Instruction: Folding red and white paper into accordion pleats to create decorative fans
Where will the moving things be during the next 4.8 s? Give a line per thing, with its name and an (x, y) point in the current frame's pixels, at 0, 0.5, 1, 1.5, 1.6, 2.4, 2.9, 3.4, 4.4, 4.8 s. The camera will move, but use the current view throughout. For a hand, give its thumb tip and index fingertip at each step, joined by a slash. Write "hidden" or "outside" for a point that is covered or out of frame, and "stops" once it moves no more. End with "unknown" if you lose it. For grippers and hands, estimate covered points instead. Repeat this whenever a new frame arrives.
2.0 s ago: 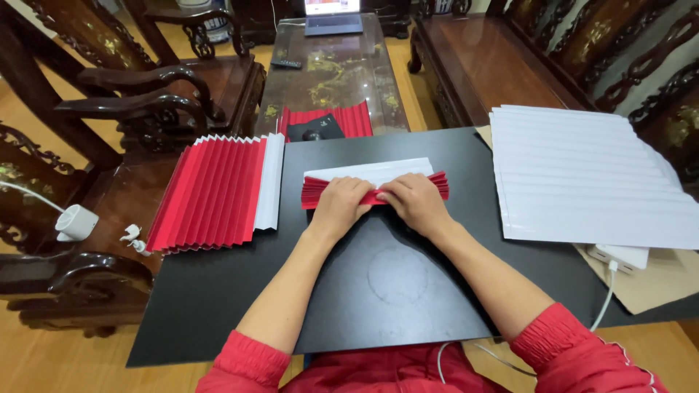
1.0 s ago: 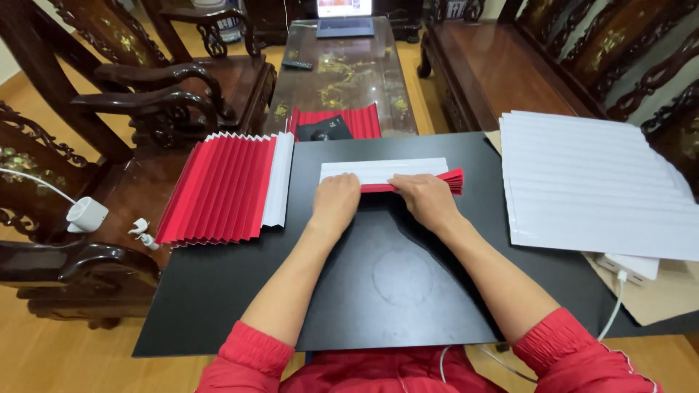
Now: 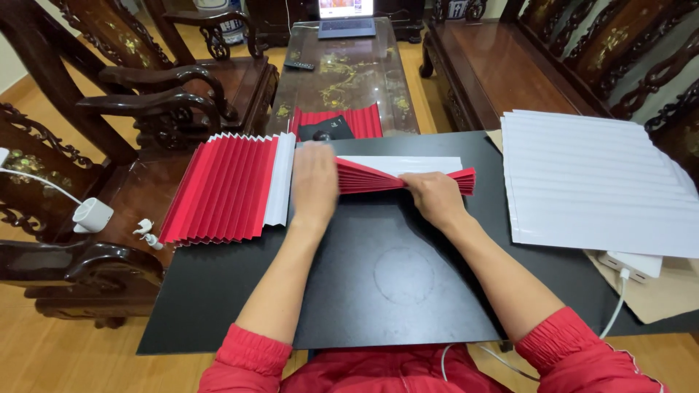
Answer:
red and white pleated paper sheet: (393, 176) (382, 178) (376, 177) (381, 178) (385, 175) (375, 136) (379, 178) (379, 185) (383, 180) (382, 179)
left hand: (328, 159)/(326, 147) (368, 188)/(370, 188) (356, 188)/(360, 189) (364, 192)/(370, 189) (360, 191)/(364, 184) (355, 162)/(355, 143) (374, 185)/(383, 177) (377, 208)/(372, 200) (365, 189)/(356, 189) (378, 201)/(381, 183)
right hand: (410, 183)/(402, 184) (409, 186)/(401, 183) (453, 172)/(447, 139) (403, 191)/(393, 183) (409, 185)/(399, 182) (376, 204)/(369, 195) (401, 185)/(391, 179) (399, 202)/(398, 197) (401, 192)/(398, 192) (386, 205)/(378, 186)

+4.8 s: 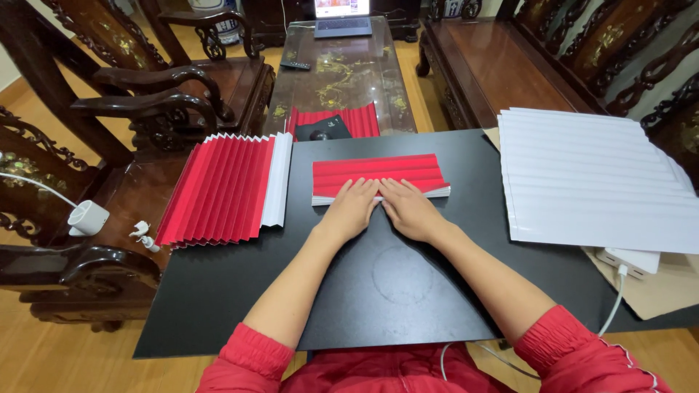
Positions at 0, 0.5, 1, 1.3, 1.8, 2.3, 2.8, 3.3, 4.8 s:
red and white pleated paper sheet: (379, 179) (379, 179) (378, 178) (377, 179) (378, 180) (382, 181) (380, 183) (377, 186) (361, 173)
left hand: (376, 201)/(378, 183) (339, 192)/(326, 179) (371, 203)/(374, 184) (373, 204)/(373, 184) (366, 201)/(371, 190) (375, 205)/(385, 182) (369, 201)/(380, 185) (370, 204)/(369, 199) (348, 183)/(348, 190)
right hand: (383, 204)/(375, 185) (382, 205)/(376, 185) (378, 201)/(385, 178) (404, 183)/(421, 172) (383, 205)/(380, 193) (397, 194)/(388, 186) (390, 194)/(387, 188) (384, 198)/(383, 200) (450, 177)/(445, 149)

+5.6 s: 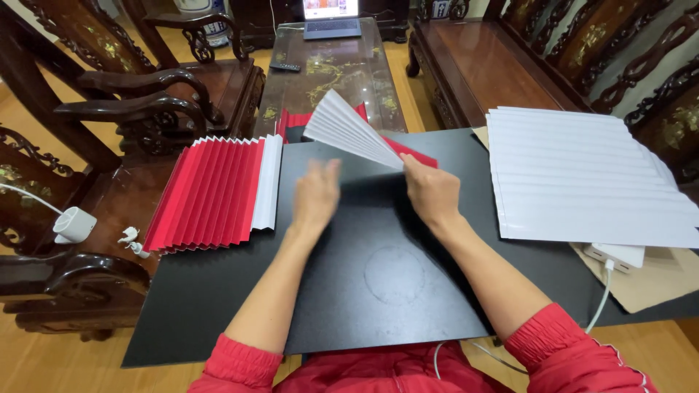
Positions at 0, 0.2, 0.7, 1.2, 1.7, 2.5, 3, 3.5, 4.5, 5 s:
red and white pleated paper sheet: (366, 139) (336, 137) (371, 173) (371, 181) (371, 180) (371, 180) (371, 180) (373, 180) (378, 186) (373, 182)
left hand: (335, 167)/(324, 170) (374, 170)/(360, 173) (360, 177)/(367, 167) (350, 200)/(350, 198) (348, 191)/(348, 195) (356, 193)/(351, 179) (321, 190)/(308, 179) (371, 202)/(375, 186) (375, 208)/(375, 185) (371, 194)/(368, 190)
right hand: (415, 168)/(403, 157) (374, 190)/(369, 176) (390, 180)/(378, 163) (397, 196)/(395, 193) (399, 190)/(394, 194) (376, 206)/(368, 185) (375, 206)/(370, 185) (375, 203)/(378, 179) (389, 188)/(387, 188) (377, 205)/(378, 187)

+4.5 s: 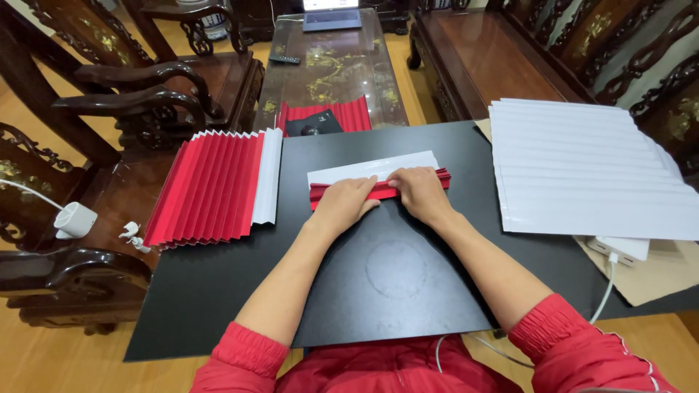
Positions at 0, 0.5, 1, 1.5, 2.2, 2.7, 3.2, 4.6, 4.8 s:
red and white pleated paper sheet: (378, 179) (373, 175) (380, 167) (387, 165) (361, 168) (369, 175) (341, 146) (376, 178) (374, 177)
left hand: (375, 201)/(376, 178) (371, 187)/(368, 183) (349, 173)/(350, 175) (304, 162)/(304, 151) (341, 174)/(345, 174) (357, 177)/(361, 175) (372, 170)/(357, 178) (356, 191)/(347, 189) (355, 183)/(347, 184)
right hand: (389, 181)/(387, 181) (378, 198)/(379, 180) (393, 173)/(390, 170) (401, 172)/(398, 168) (415, 165)/(405, 164) (390, 188)/(381, 172) (370, 189)/(371, 185) (398, 187)/(404, 190) (395, 184)/(402, 184)

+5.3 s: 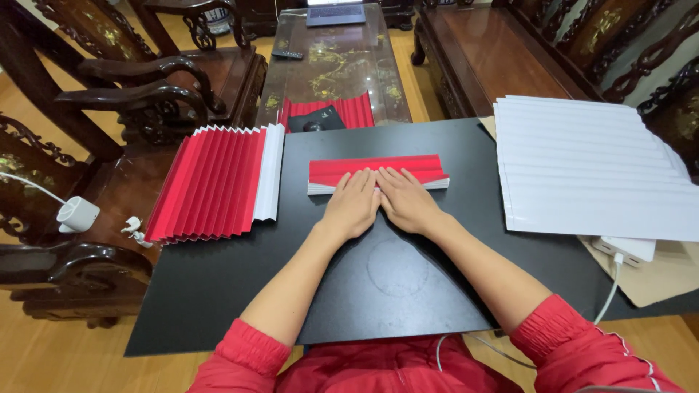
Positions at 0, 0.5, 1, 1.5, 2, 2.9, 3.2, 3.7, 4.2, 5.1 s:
red and white pleated paper sheet: (377, 174) (377, 173) (377, 174) (377, 174) (376, 174) (384, 175) (383, 170) (390, 162) (380, 171) (377, 160)
left hand: (377, 193)/(373, 175) (350, 185)/(332, 174) (373, 194)/(374, 183) (365, 193)/(368, 188) (367, 191)/(364, 194) (375, 185)/(375, 180) (365, 180)/(366, 176) (322, 165)/(326, 159) (367, 186)/(372, 171) (339, 168)/(346, 163)
right hand: (380, 196)/(374, 173) (376, 196)/(374, 172) (378, 194)/(374, 175) (416, 174)/(432, 162) (384, 195)/(381, 180) (392, 187)/(387, 178) (392, 178)/(386, 176) (408, 172)/(401, 166) (392, 181)/(385, 178) (406, 169)/(398, 164)

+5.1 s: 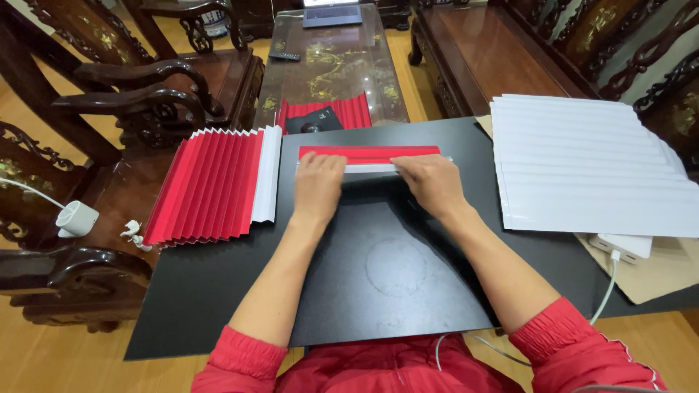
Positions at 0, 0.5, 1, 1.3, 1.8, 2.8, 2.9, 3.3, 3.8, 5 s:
red and white pleated paper sheet: (374, 160) (340, 140) (369, 167) (372, 164) (375, 180) (374, 176) (374, 175) (374, 176) (374, 178) (382, 179)
left hand: (336, 169)/(343, 164) (379, 167)/(359, 172) (356, 170)/(365, 153) (345, 166)/(352, 153) (347, 201)/(351, 193) (358, 186)/(343, 171) (349, 183)/(330, 170) (336, 184)/(343, 154) (365, 191)/(372, 181) (373, 194)/(374, 182)
right hand: (403, 169)/(394, 164) (378, 181)/(371, 173) (387, 169)/(377, 153) (399, 162)/(394, 163) (396, 191)/(395, 188) (376, 200)/(374, 178) (376, 200)/(374, 177) (375, 201)/(373, 177) (411, 174)/(427, 160) (391, 177)/(390, 175)

